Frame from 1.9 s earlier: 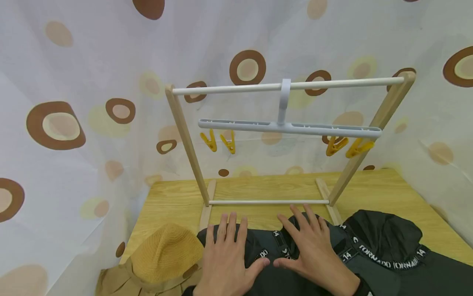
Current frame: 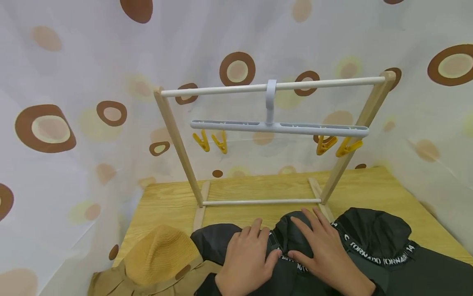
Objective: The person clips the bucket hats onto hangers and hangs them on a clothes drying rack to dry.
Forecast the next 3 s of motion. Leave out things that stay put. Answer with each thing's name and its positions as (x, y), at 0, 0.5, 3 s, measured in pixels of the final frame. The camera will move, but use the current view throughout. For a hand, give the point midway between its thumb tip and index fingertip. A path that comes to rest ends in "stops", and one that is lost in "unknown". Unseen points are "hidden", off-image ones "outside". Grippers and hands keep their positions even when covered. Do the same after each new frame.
left hand: (278, 236) (296, 228) unknown
right hand: (293, 232) (302, 228) unknown

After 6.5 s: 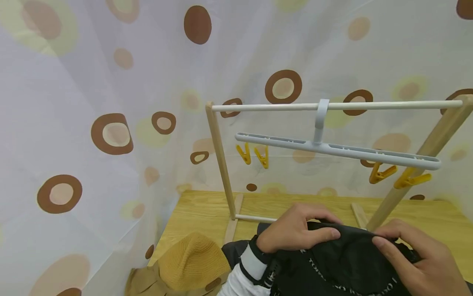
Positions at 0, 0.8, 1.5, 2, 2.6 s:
black bucket hat with lettered band: (350, 270) (348, 257) (344, 228) (344, 216) (342, 199)
left hand: (340, 225) (344, 204) (336, 177) (336, 165) (341, 152)
right hand: (372, 232) (388, 223) (428, 187) (415, 177) (413, 172)

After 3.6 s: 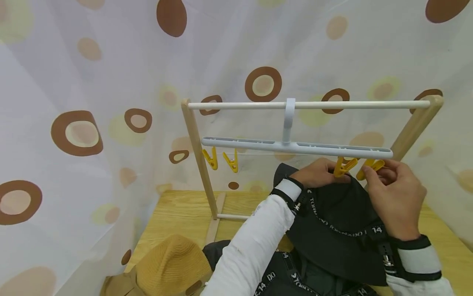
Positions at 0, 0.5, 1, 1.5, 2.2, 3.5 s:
left hand: (350, 178) (352, 178) (353, 179) (350, 177) (351, 175) (296, 180)

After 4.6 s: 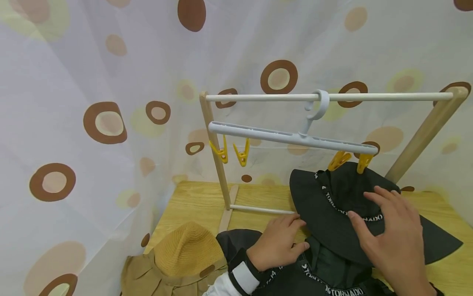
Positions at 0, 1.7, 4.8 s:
dark green bucket hat with lettered band: (334, 273) (337, 278) (402, 266)
left hand: (310, 229) (320, 243) (385, 229)
right hand: (360, 202) (368, 269) unknown

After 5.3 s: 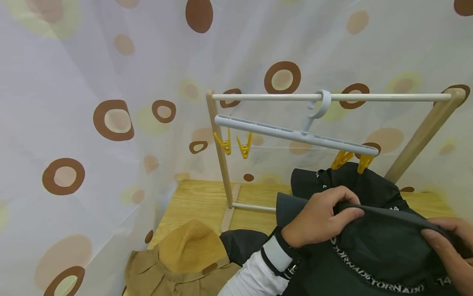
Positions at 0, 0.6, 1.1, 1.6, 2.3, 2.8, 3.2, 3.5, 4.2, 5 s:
dark green bucket hat with lettered band: (383, 260) (344, 258) (335, 258) (323, 248) (306, 230) (302, 226) (308, 221) (313, 221) (313, 215) (322, 217)
pale blue plastic hanger with yellow clips: (304, 137) (304, 137) (304, 137) (304, 137) (304, 137) (304, 137) (304, 137) (307, 140) (309, 138) (314, 140)
left hand: (362, 207) (335, 211) (336, 218) (322, 207) (302, 191) (301, 187) (307, 182) (309, 178) (308, 172) (322, 177)
right hand: (423, 220) (365, 220) (347, 218) (343, 214) (348, 166) (342, 162) (344, 165) (346, 158) stops

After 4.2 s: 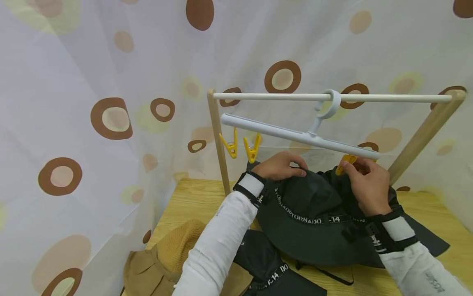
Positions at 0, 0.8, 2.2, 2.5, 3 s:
dark green bucket hat with lettered band: (313, 215) (322, 216) (328, 219) (330, 219) (332, 218)
pale blue plastic hanger with yellow clips: (310, 138) (315, 140) (309, 140) (299, 139) (299, 138)
left hand: (308, 171) (321, 176) (330, 173) (333, 172) (339, 170)

